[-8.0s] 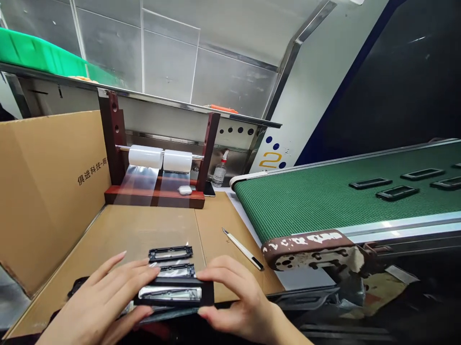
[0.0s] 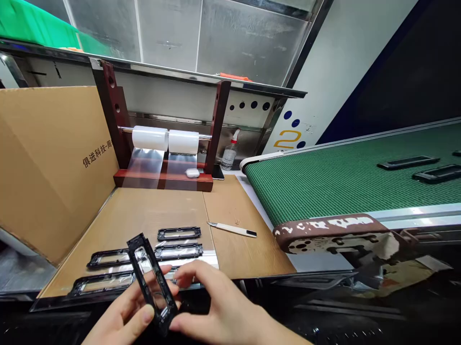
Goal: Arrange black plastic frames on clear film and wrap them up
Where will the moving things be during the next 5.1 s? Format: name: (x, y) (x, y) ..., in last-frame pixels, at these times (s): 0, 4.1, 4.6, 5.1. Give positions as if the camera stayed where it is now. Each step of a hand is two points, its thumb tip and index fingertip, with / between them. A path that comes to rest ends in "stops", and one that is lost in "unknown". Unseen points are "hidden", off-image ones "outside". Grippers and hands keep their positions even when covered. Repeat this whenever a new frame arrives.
black plastic frame: (152, 283) (182, 328) (185, 247) (186, 215)
right hand: (175, 328)/(177, 281) outside/(204, 307) outside (201, 221)/(197, 212)

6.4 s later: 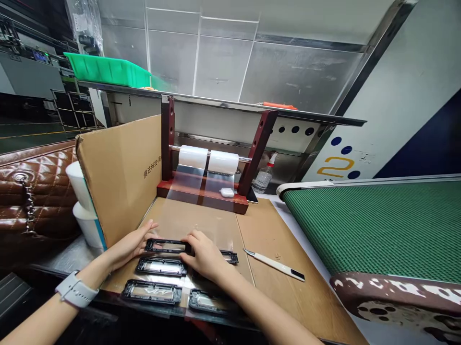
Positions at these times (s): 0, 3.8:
left hand: (154, 219)/(159, 224) (152, 321)/(179, 284)
right hand: (182, 255)/(180, 242) outside/(246, 339)

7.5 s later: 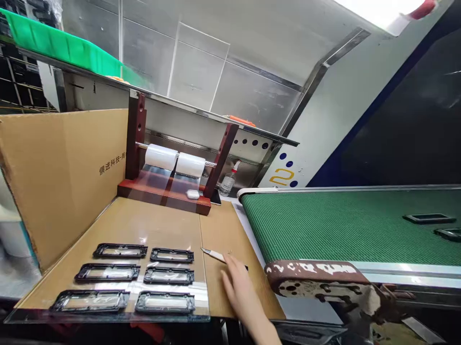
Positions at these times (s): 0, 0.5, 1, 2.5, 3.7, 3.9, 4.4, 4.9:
white utility knife: (222, 258) (232, 249) (217, 244) (194, 281) (175, 258) (180, 259) (210, 261) (189, 257)
right hand: (224, 275)/(219, 261) (234, 244)/(229, 252) (215, 257)/(211, 249) (205, 286)/(196, 284) (181, 263)/(173, 258) (187, 262)/(179, 258) (218, 267)/(211, 263) (200, 263)/(189, 253)

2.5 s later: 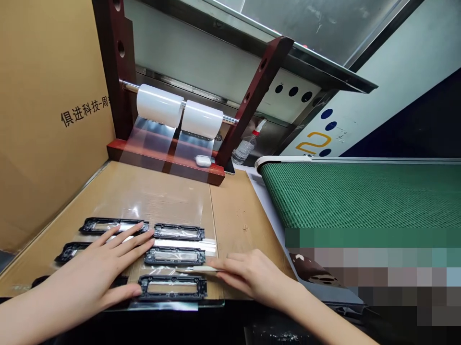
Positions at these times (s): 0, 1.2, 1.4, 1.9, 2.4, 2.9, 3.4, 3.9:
white utility knife: (205, 270) (181, 241) (188, 242) (225, 245) (202, 246) (118, 235) (117, 236) (147, 240)
left hand: (139, 281)/(156, 240) (152, 253)/(162, 219) (152, 254)/(162, 219) (151, 254)/(162, 220) (102, 220)/(113, 197) (73, 242)/(92, 215) stops
right hand: (219, 272)/(207, 265) (188, 243)/(179, 236) (195, 242)/(186, 236) (234, 249)/(224, 242) (213, 250)/(199, 236) (125, 232)/(115, 225) (130, 232)/(117, 228) (163, 236)/(149, 231)

